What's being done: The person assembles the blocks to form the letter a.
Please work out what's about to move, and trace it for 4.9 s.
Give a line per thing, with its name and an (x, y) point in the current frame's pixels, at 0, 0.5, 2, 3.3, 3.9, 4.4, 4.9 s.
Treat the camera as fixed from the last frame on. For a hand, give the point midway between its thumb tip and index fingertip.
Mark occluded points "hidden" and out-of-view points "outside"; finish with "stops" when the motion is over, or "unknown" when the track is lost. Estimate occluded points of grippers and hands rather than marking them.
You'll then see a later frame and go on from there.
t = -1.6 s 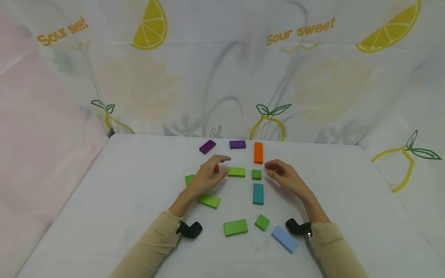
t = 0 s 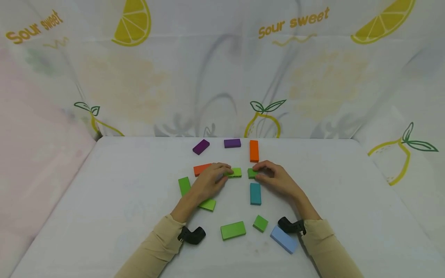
right hand: (252, 174) (251, 173) (244, 174) (249, 165) (255, 149) (249, 144) (250, 145)

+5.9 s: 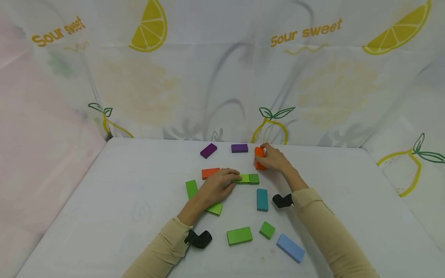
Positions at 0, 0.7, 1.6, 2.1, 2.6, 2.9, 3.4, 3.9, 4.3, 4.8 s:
bright orange rectangular block: (260, 158) (256, 160) (252, 162) stops
left hand: (235, 183) (235, 183) (235, 183) (235, 183) (235, 183) (235, 183) (235, 182) (235, 181) (235, 178) (223, 170)
right hand: (255, 152) (251, 155) (248, 157) (247, 157) (246, 158) (246, 157) (250, 159) (253, 166) (254, 171) (253, 174)

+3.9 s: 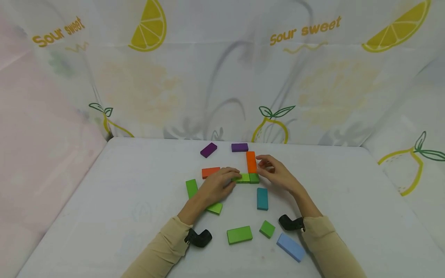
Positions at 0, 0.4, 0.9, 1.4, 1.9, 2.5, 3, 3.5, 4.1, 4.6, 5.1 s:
red-orange rectangular block: (211, 172) (211, 172) (211, 172) (213, 172) (212, 172) (213, 172) (214, 174) (217, 176) (220, 177) stops
left hand: (235, 180) (235, 177) (222, 169) (214, 173) (212, 173) (212, 174) (213, 174) (216, 176) (220, 178) stops
right hand: (253, 165) (254, 170) stops

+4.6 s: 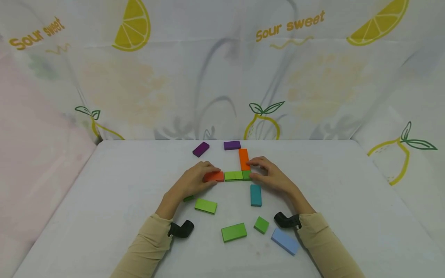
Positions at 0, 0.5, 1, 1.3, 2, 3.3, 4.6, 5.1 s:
left hand: (214, 178) (215, 178) (215, 178) (216, 178) (216, 178) (226, 147) stops

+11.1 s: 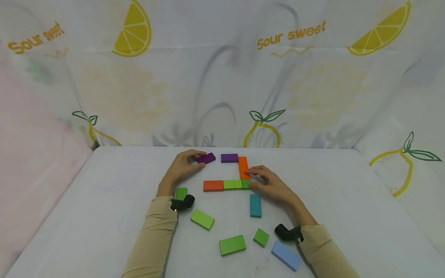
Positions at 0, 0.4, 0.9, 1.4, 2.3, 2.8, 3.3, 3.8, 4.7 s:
right hand: (244, 179) (244, 180) (244, 180) (244, 179) (245, 177) (258, 192) (255, 208) stops

